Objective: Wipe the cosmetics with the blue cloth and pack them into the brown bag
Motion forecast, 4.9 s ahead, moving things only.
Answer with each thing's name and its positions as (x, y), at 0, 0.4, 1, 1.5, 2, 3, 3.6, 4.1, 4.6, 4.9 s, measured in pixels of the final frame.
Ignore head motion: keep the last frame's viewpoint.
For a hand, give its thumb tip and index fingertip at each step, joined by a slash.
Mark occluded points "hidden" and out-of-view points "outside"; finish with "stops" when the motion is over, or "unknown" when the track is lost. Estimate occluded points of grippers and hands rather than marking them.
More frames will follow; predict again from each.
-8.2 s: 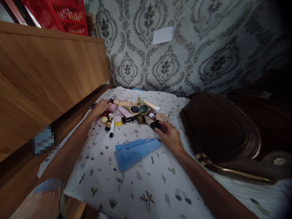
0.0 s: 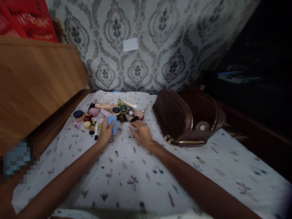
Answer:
blue cloth: (115, 125) (124, 127) (118, 125) (124, 129) (124, 131) (126, 132) (127, 133) (131, 138) (130, 136) (130, 135)
red faceted jar with gold lid: (139, 115) (138, 115) (131, 128) (132, 135) (134, 134) (135, 135) (136, 133) stops
right hand: (130, 128)/(129, 126) (136, 118)/(139, 113) (134, 129)/(138, 129) (131, 138)/(130, 127) (130, 140)/(132, 128) (138, 138)/(135, 127) (136, 136)/(136, 127) (140, 132)/(139, 126) (140, 134)/(138, 125) (139, 133)/(139, 128)

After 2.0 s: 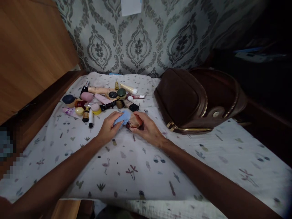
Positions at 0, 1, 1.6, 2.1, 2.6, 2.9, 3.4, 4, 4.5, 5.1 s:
blue cloth: (123, 118) (125, 119) (126, 120) (131, 126) (130, 124) (130, 123) (130, 124) (129, 124) (128, 121) (129, 127)
left hand: (123, 121)/(125, 118) (121, 122)/(127, 119) (121, 124)/(129, 121) (127, 128)/(133, 126) (125, 128)/(132, 124) (123, 127)/(131, 124) (124, 127)/(132, 126) (125, 129)/(131, 125) (127, 125)/(130, 122) (127, 128)/(133, 124)
right hand: (130, 128)/(132, 114) (139, 125)/(135, 114) (137, 123)/(137, 114) (141, 119)/(140, 112) (141, 122)/(139, 111) (141, 120)/(140, 114) (141, 118)/(141, 114) (139, 122)/(138, 112) (137, 125)/(136, 111) (137, 123)/(138, 113)

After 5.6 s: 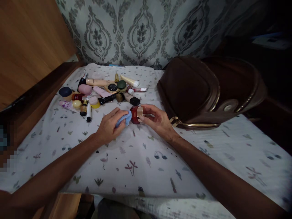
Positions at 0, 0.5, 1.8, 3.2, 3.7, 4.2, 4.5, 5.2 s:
blue cloth: (125, 119) (130, 118) (130, 120) (130, 120) (130, 120) (130, 120) (131, 120) (132, 125)
left hand: (123, 119)/(129, 115) (128, 123)/(134, 118) (127, 123)/(134, 118) (128, 123)/(135, 118) (128, 124)/(135, 120) (127, 123)/(134, 117) (128, 124)/(135, 120) (129, 128)/(136, 126)
right hand: (139, 117)/(139, 108) (140, 114)/(140, 107) (142, 113)/(139, 112) (140, 120)/(140, 109) (142, 115)/(142, 113) (142, 120)/(140, 109) (141, 117)/(140, 112) (142, 112)/(143, 115)

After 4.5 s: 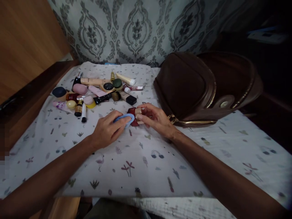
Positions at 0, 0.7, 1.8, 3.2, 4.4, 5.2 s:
red faceted jar with gold lid: (135, 116) (136, 115) (138, 116) (136, 112) (146, 116) (137, 127)
left hand: (123, 123)/(130, 119) (125, 127)/(131, 125) (126, 126)/(133, 123) (125, 125)/(132, 117) (124, 125)/(132, 120) (120, 120)/(129, 117)
right hand: (136, 115)/(136, 110) (138, 111)/(139, 114) (139, 107)/(138, 113) (142, 102)/(132, 114) (149, 99)/(140, 121) (141, 116)/(130, 118)

